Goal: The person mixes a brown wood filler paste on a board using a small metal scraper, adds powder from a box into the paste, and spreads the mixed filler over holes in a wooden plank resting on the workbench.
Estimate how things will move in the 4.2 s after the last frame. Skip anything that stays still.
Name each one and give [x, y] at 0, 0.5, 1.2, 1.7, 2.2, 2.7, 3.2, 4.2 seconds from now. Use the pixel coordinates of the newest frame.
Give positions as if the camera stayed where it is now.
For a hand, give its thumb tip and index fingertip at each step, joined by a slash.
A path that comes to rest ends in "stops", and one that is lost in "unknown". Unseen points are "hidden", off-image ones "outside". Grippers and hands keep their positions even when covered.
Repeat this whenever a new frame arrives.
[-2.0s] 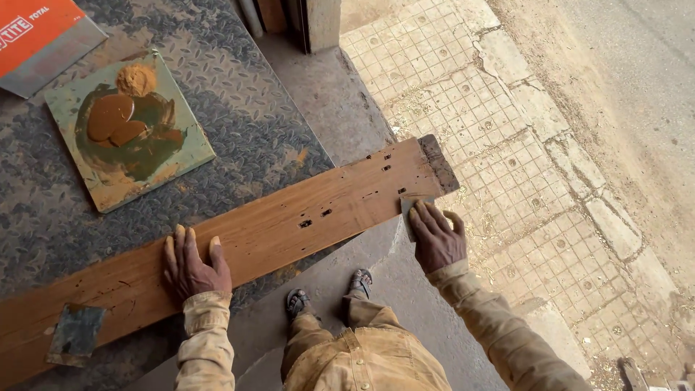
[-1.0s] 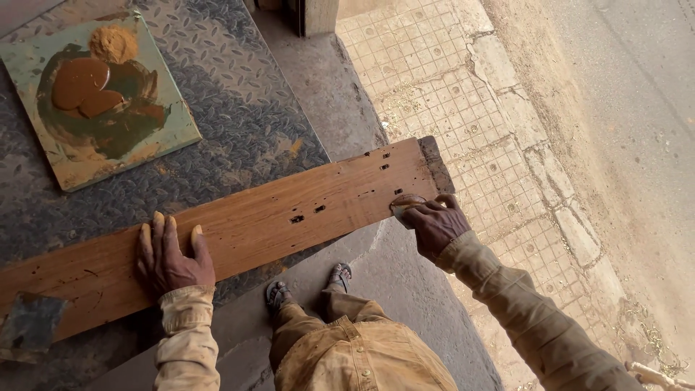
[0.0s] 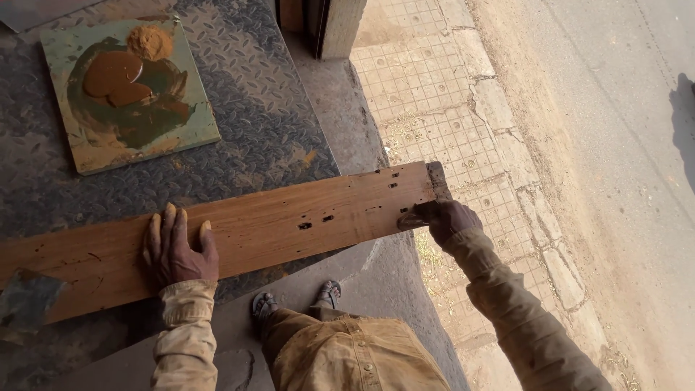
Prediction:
small metal scraper: [413, 219] [394, 217] [410, 225] [408, 219] [404, 220] [394, 239] [403, 217] [410, 213]
right hand: [422, 212]/[414, 211] [396, 214]/[387, 218] [419, 245]/[406, 226] [422, 236]/[402, 228] [416, 214]/[398, 214] [398, 237]/[388, 237] [405, 231]/[398, 217] [415, 210]/[411, 215]

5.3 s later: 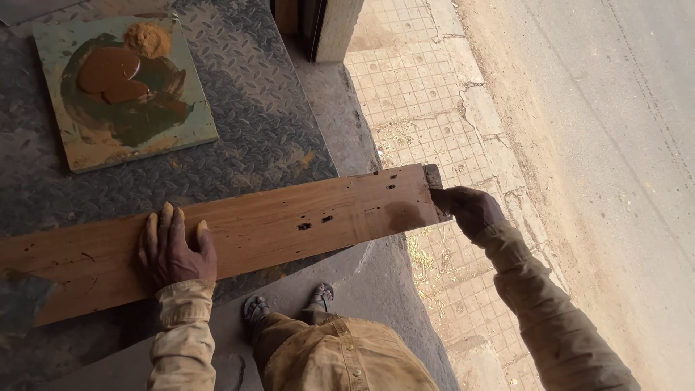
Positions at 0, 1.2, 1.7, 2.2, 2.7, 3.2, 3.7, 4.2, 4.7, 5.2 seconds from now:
small metal scraper: [440, 200] [418, 209] [427, 198] [421, 199] [413, 195] [429, 199] [423, 184] [407, 181] [421, 175] [420, 198]
right hand: [443, 201]/[432, 197] [433, 217]/[420, 208] [436, 198]/[426, 192] [439, 198]/[426, 191] [419, 198]/[410, 196] [434, 200]/[427, 191] [431, 189]/[424, 179] [402, 192]/[403, 187] [427, 182]/[415, 173] [429, 204]/[416, 206]

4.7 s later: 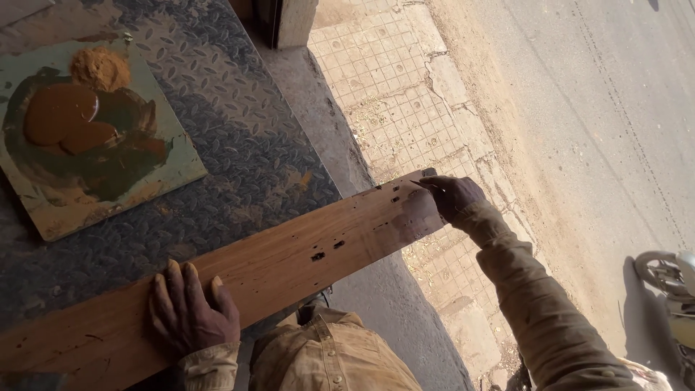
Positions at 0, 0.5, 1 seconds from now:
small metal scraper: [427, 186] [428, 209] [451, 209]
right hand: [434, 192]/[420, 183] [438, 214]/[424, 216] [462, 211]/[452, 204]

